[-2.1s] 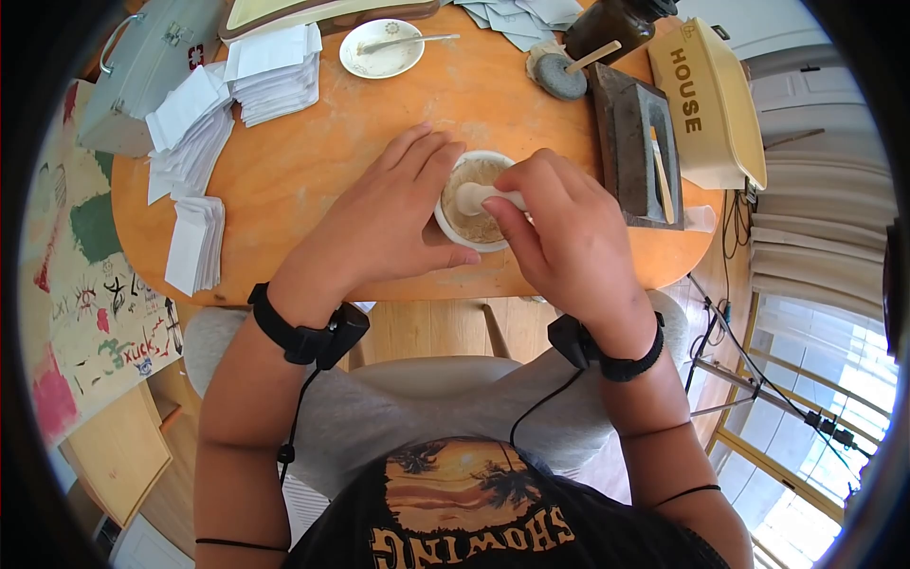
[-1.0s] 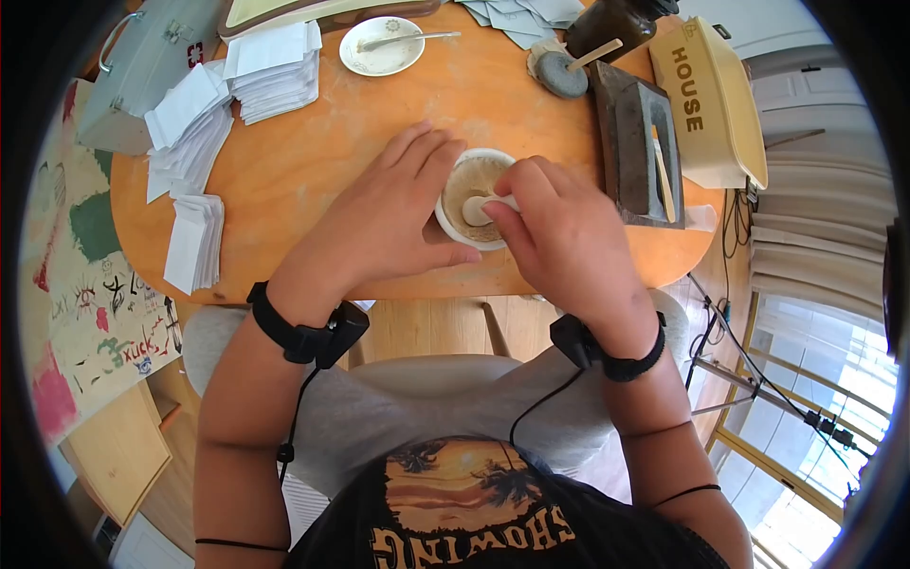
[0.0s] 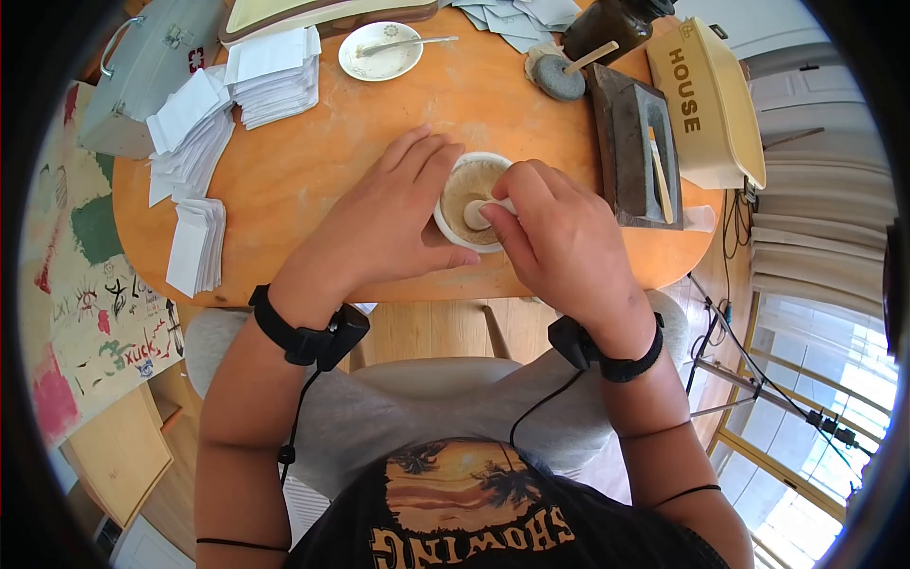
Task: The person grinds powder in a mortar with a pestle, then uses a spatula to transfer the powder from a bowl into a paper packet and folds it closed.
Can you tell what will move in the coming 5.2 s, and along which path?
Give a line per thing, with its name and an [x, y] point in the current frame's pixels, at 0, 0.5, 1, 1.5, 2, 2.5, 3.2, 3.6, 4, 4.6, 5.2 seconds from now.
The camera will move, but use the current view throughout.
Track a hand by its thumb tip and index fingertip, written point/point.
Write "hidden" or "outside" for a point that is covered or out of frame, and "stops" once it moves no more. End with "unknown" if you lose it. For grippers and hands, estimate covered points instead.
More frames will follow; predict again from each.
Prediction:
white ceramic pestle: [502, 211] [517, 200] [510, 207] [521, 202] [511, 209] [511, 214] [498, 217] [498, 209] [487, 212] [488, 199] [483, 193]
right hand: [490, 212]/[515, 202] [503, 202]/[527, 193] [500, 206]/[525, 197] [511, 199]/[537, 193] [505, 210]/[531, 204] [503, 216]/[526, 209] [493, 215]/[517, 207] [485, 218]/[512, 206] [480, 216]/[505, 205] [479, 207]/[497, 193] [478, 199]/[499, 184]

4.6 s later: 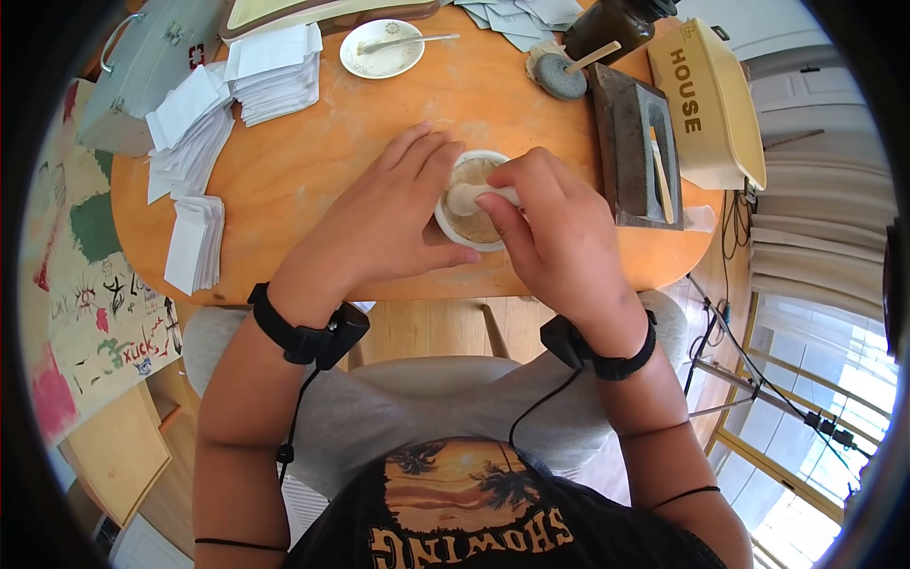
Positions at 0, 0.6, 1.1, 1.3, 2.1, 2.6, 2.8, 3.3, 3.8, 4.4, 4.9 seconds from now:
white ceramic pestle: [489, 198] [484, 191] [488, 185] [497, 178] [516, 176] [531, 180] [530, 186] [533, 197] [532, 202] [529, 206] [519, 210]
right hand: [479, 205]/[498, 192] [479, 197]/[500, 182] [483, 189]/[503, 175] [491, 182]/[513, 169] [508, 176]/[531, 168] [521, 176]/[543, 171] [522, 181]/[546, 176] [521, 194]/[546, 189] [523, 200]/[547, 192] [520, 206]/[544, 198] [507, 215]/[532, 205]

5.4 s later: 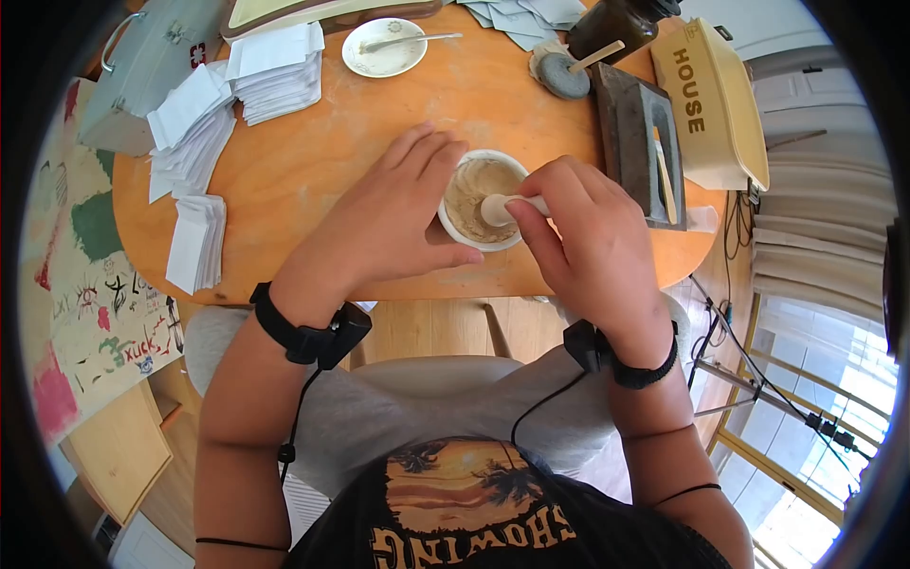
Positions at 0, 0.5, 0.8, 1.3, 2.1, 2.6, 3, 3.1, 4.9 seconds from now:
white ceramic pestle: [523, 208] [516, 207] [518, 204] [515, 203] [510, 192] [501, 199] [509, 204] [501, 206] [534, 191]
right hand: [509, 211]/[537, 203] [505, 210]/[529, 201] [505, 210]/[532, 204] [501, 207]/[529, 198] [499, 203]/[520, 190] [497, 204]/[522, 194] [493, 214]/[517, 203] [494, 212]/[517, 201] [520, 193]/[545, 184]

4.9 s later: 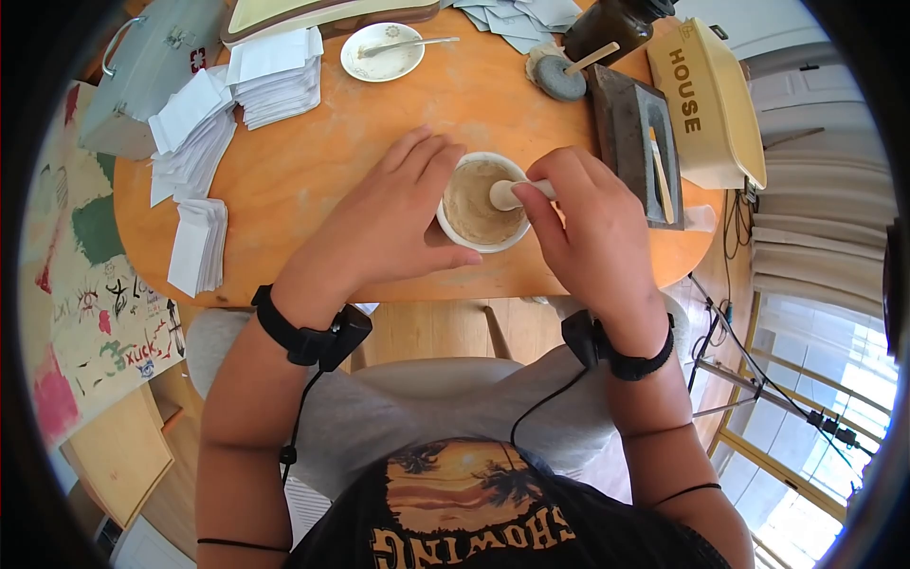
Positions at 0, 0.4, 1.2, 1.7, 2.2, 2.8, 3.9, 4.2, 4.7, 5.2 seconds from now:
white ceramic pestle: [530, 192] [548, 184] [625, 142] [692, 163] [669, 166] stops
white ceramic mortar: [483, 202] [483, 202] [483, 202] [483, 202] [483, 202] [492, 199] [439, 208] [378, 192] [359, 171] [360, 169]
small white dish: [382, 53] [382, 53] [382, 53] [382, 53] [382, 53] [382, 53] [388, 55] [434, 98] [470, 171] [466, 171]
thin metal spatula: [409, 43] [409, 43] [409, 43] [409, 43] [409, 43] [409, 43] [394, 50] [445, 93] [490, 174] [498, 177]
right hand: [517, 194]/[542, 185] [559, 172]/[564, 174] [677, 140]/[648, 145] [710, 164]/[709, 173] [662, 185]/[683, 192] [641, 144]/[652, 128] [385, 93]/[378, 26] [425, 140]/[415, 64] [494, 187]/[506, 121] [527, 187]/[544, 172]

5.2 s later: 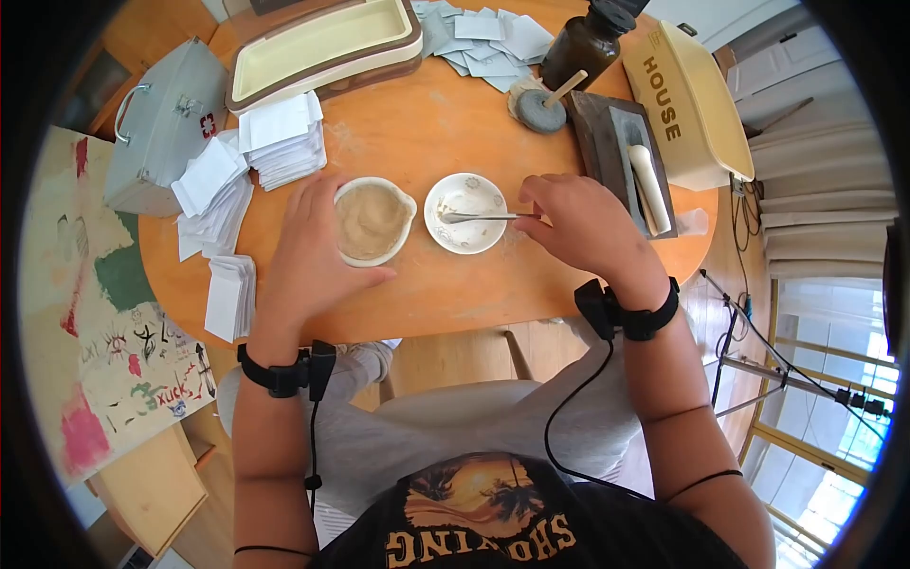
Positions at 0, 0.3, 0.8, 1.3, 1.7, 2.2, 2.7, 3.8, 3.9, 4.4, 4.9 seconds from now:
white ceramic mortar: [370, 222] [370, 221] [381, 222] [373, 199] [363, 184] [385, 183] [402, 194] [429, 208] stops
thin metal spatula: [492, 216] [494, 215] [506, 204] [510, 195] [507, 195] [511, 193] [523, 187] [515, 209] [524, 205] [513, 210] [501, 216]
left hand: [381, 265]/[347, 182] [379, 263]/[353, 184] [392, 265]/[366, 186] [396, 250]/[355, 158] [381, 245]/[336, 137] [339, 223]/[379, 151] [424, 244]/[377, 138] [448, 258]/[419, 155] [447, 257]/[419, 155] [445, 256]/[421, 153] [444, 253]/[429, 153]
right hand: [519, 222]/[533, 206] [530, 224]/[542, 219] [532, 207]/[544, 209] [534, 188]/[545, 194] [532, 189]/[544, 194] [535, 188]/[544, 191] [548, 184]/[558, 184] [546, 205]/[556, 217] [551, 204]/[561, 217] [539, 210]/[548, 221] [528, 215]/[536, 225]

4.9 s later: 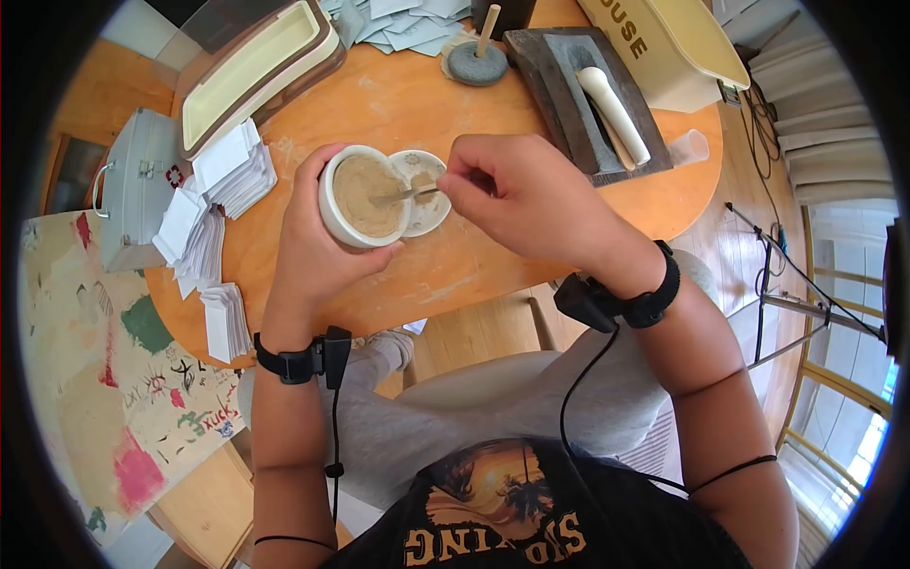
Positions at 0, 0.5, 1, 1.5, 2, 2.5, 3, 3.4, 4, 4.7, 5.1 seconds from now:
thin metal spatula: [421, 191] [426, 188] [417, 187] [429, 184] [437, 162] [424, 148] [447, 160] [424, 190] [453, 193] [434, 205] [457, 175]
right hand: [450, 181]/[470, 189] [452, 178]/[473, 188] [445, 178]/[463, 188] [455, 173]/[477, 183] [461, 160]/[481, 172] [459, 143]/[478, 159] [472, 146]/[488, 160] [456, 173]/[484, 186] [474, 183]/[497, 188] [463, 187]/[485, 190] [483, 165]/[504, 171]

